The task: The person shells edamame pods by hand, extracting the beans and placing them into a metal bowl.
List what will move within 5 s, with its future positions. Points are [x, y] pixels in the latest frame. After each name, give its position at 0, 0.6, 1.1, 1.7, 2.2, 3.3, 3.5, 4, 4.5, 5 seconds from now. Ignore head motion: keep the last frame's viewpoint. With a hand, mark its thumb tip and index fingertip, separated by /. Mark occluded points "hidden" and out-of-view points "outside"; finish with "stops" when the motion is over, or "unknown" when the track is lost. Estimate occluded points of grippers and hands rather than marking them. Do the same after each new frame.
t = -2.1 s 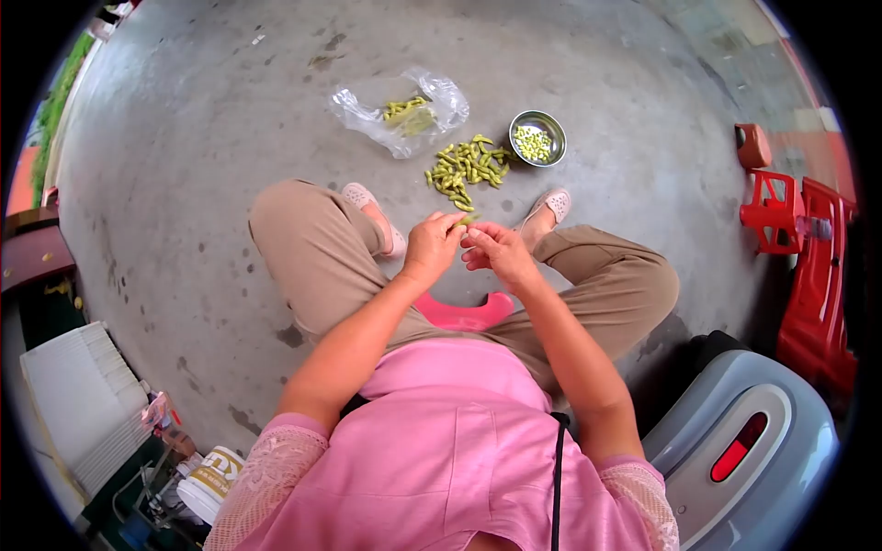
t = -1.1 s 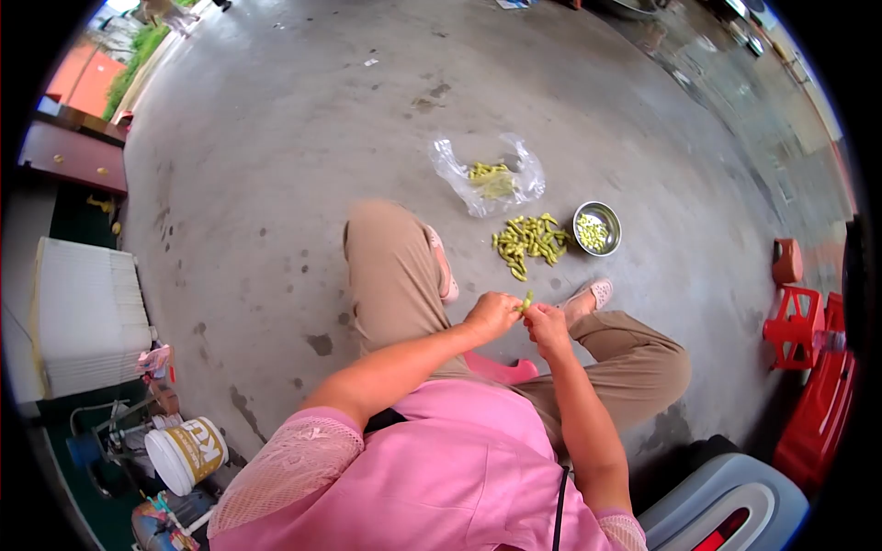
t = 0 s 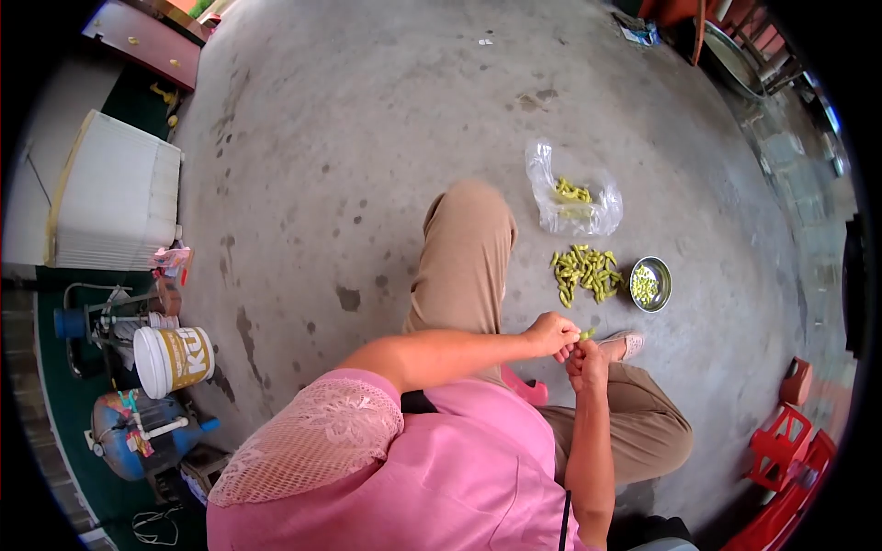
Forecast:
green edamame pod: [584, 336] [583, 336] [573, 345] [576, 331] [579, 305] [582, 319] [583, 315] [583, 315] [578, 318] [575, 322]
left hand: [578, 334]/[580, 337] [581, 335]/[577, 339] [574, 339]/[573, 346] [580, 326]/[574, 336] [583, 309]/[579, 316] [581, 312]/[584, 323] [581, 311]/[582, 321] [584, 311]/[582, 323] [578, 321]/[582, 324] [574, 326]/[580, 327]
right hand: [583, 340]/[582, 346] [580, 343]/[573, 355] [584, 340]/[579, 349] [583, 327]/[581, 336] [586, 309]/[580, 314] [592, 320]/[589, 324] [591, 312]/[589, 319] [590, 305]/[586, 319] [583, 309]/[582, 315] [575, 318]/[573, 321]

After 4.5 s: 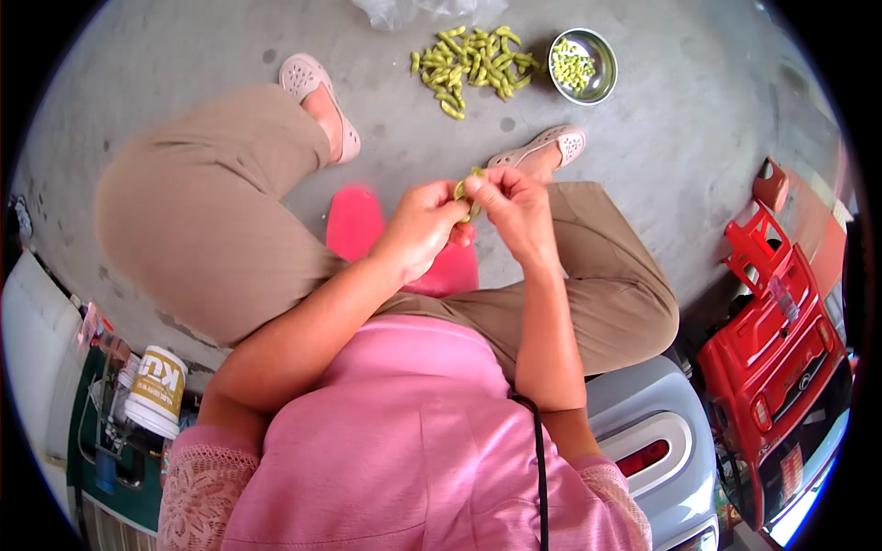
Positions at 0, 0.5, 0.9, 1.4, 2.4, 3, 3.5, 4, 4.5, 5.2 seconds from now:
green edamame pod: [469, 197] [464, 203] [496, 179] [587, 85] hidden hidden hidden hidden hidden hidden
green edamame pod: hidden hidden hidden hidden hidden [481, 92] [488, 236] [484, 217] [482, 206] [481, 206]
green edamame pod: hidden hidden hidden hidden hidden [471, 106] [478, 267] [479, 239] [482, 239] [510, 216]
left hand: [469, 201]/[478, 203] [465, 208]/[476, 203] [467, 198]/[477, 195] [480, 208]/[490, 214] [472, 203]/[485, 201] [476, 195]/[488, 194] [459, 186]/[472, 191] [476, 218]/[480, 218] stops
right hand: [472, 181]/[475, 187] [460, 204]/[461, 203] [496, 171]/[494, 176] [594, 84]/[588, 84] [472, 104]/[472, 111] [485, 103]/[481, 107] [503, 246]/[492, 253] [504, 215]/[492, 221] [495, 208]/[485, 213] [489, 210]/[489, 214]

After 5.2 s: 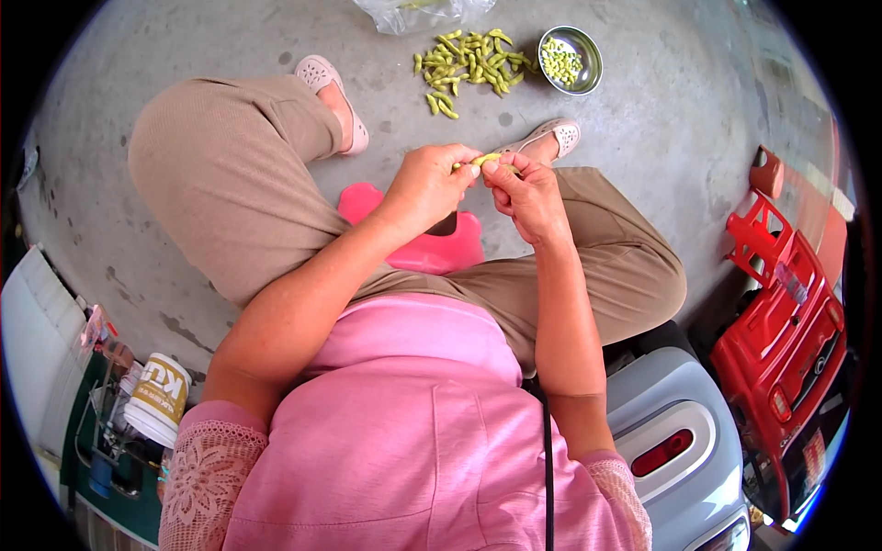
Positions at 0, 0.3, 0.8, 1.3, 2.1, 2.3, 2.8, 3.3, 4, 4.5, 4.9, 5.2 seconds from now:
green edamame pod: [482, 161] [481, 160] [479, 160] [479, 161] [484, 153] [484, 159] [493, 147] hidden hidden hidden hidden hidden
green edamame pod: [510, 169] [510, 173] hidden hidden [516, 174] [508, 177] [522, 166] [510, 160] [490, 152] [490, 145] [490, 148] [486, 155]
left hand: [478, 174]/[478, 170] [469, 169]/[464, 161] [469, 175]/[460, 168] [470, 174]/[461, 167] [479, 154]/[484, 166] [478, 155]/[483, 164] [466, 165]/[476, 159] [463, 152]/[474, 151] [479, 144]/[486, 146] [476, 152]/[474, 146] [471, 157]/[471, 149] [476, 163]/[473, 156]
right hand: [490, 163]/[490, 170] [484, 165]/[484, 172] [484, 166]/[482, 173] [483, 166]/[482, 173] [492, 161]/[491, 170] [487, 164]/[486, 170] [501, 151]/[496, 161] [476, 29]/[460, 41] [504, 151]/[496, 143] [494, 149]/[496, 159] [490, 151]/[490, 164] [491, 156]/[490, 164]

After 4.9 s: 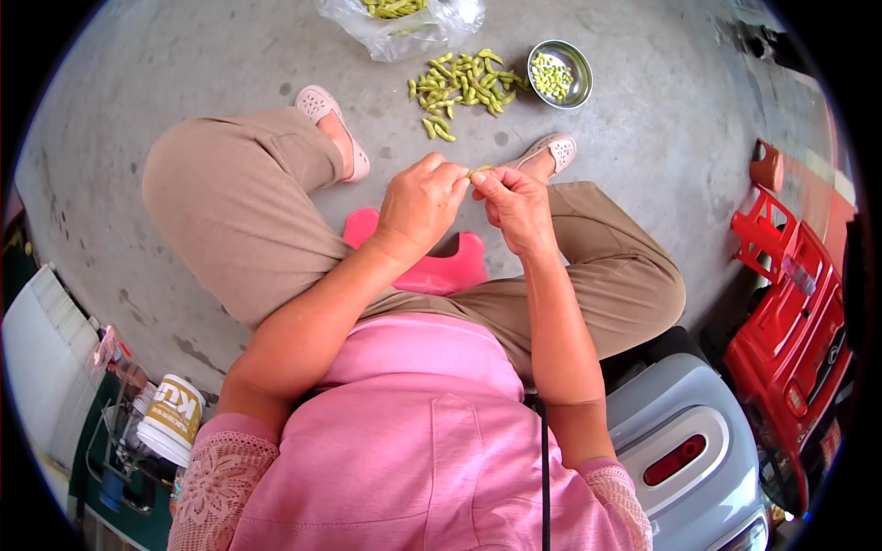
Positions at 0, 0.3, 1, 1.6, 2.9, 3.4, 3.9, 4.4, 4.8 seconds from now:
green edamame pod: [478, 171] [475, 177] [474, 183] [458, 197] [487, 179] [478, 172] [484, 179] [488, 179] [479, 183]
handful of shelled edamame beans: hidden hidden hidden hidden [457, 192] [448, 184] [452, 192] [452, 213] hidden
left hand: [460, 181]/[460, 173] [466, 186]/[463, 179] [473, 174]/[472, 186] [467, 179]/[478, 188] [491, 198]/[483, 200] [475, 191]/[461, 188] [488, 200]/[476, 203] [482, 181]/[488, 198] [478, 174]/[480, 198]
right hand: [479, 173]/[480, 186] [481, 178]/[480, 186] [487, 165]/[485, 179] [502, 148]/[492, 159] [550, 156]/[510, 145] [479, 178]/[475, 179] [491, 175]/[494, 188] [500, 170]/[498, 184] [492, 170]/[491, 183]

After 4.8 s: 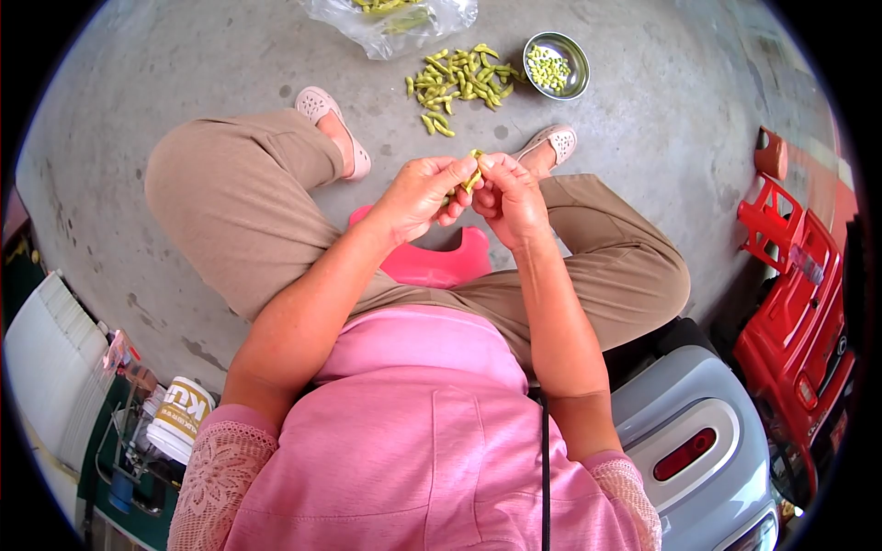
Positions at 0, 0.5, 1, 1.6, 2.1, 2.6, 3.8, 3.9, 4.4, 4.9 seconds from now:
green edamame pod: [473, 172] [461, 180] [411, 16] hidden hidden hidden hidden hidden hidden hidden
green edamame pod: hidden hidden hidden hidden [503, 95] [502, 111] [752, 137] [740, 132] [487, 197] [465, 216]
left hand: [471, 163]/[474, 187] [471, 193]/[476, 197] [449, 159]/[463, 164] [466, 158]/[484, 157] [470, 141]/[484, 151] [463, 153]/[477, 151] [553, 45]/[557, 57] [553, 55]/[559, 67] [454, 225]/[454, 193] [448, 235]/[453, 214]
right hand: [486, 159]/[485, 172] [465, 172]/[463, 173] [429, 11]/[415, 27] [510, 122]/[506, 126] [502, 90]/[506, 99] [505, 106]/[504, 112] [771, 145]/[756, 122] [762, 139]/[746, 119] [499, 182]/[499, 195] [476, 220]/[469, 223]

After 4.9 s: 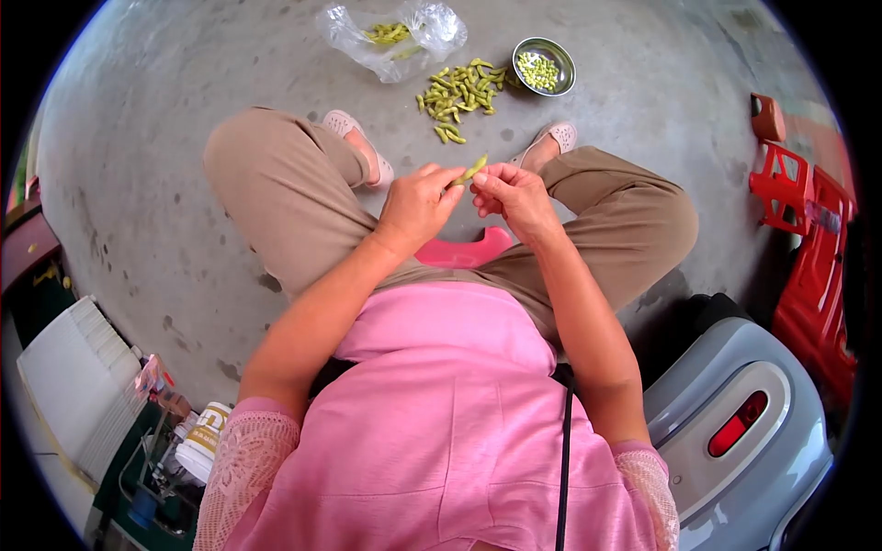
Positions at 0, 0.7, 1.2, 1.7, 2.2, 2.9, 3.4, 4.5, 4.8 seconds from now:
green edamame pod: [471, 171] [467, 166] [469, 163] [467, 166] [461, 179] [465, 169] [452, 187] [460, 176] [464, 172]
left hand: [458, 188]/[460, 170] [457, 184]/[455, 169] [461, 172]/[462, 173] [453, 164]/[465, 172] [464, 157]/[463, 169] [467, 167]/[465, 176] [465, 166]/[464, 181] [456, 181]/[471, 175] [455, 180]/[466, 180]
right hand: [481, 173]/[476, 179] [471, 173]/[474, 183] [476, 171]/[483, 177] [480, 168]/[487, 176] [466, 174]/[478, 185] [471, 159]/[475, 170] [473, 164]/[476, 172] [475, 157]/[476, 167] [479, 155]/[479, 163]

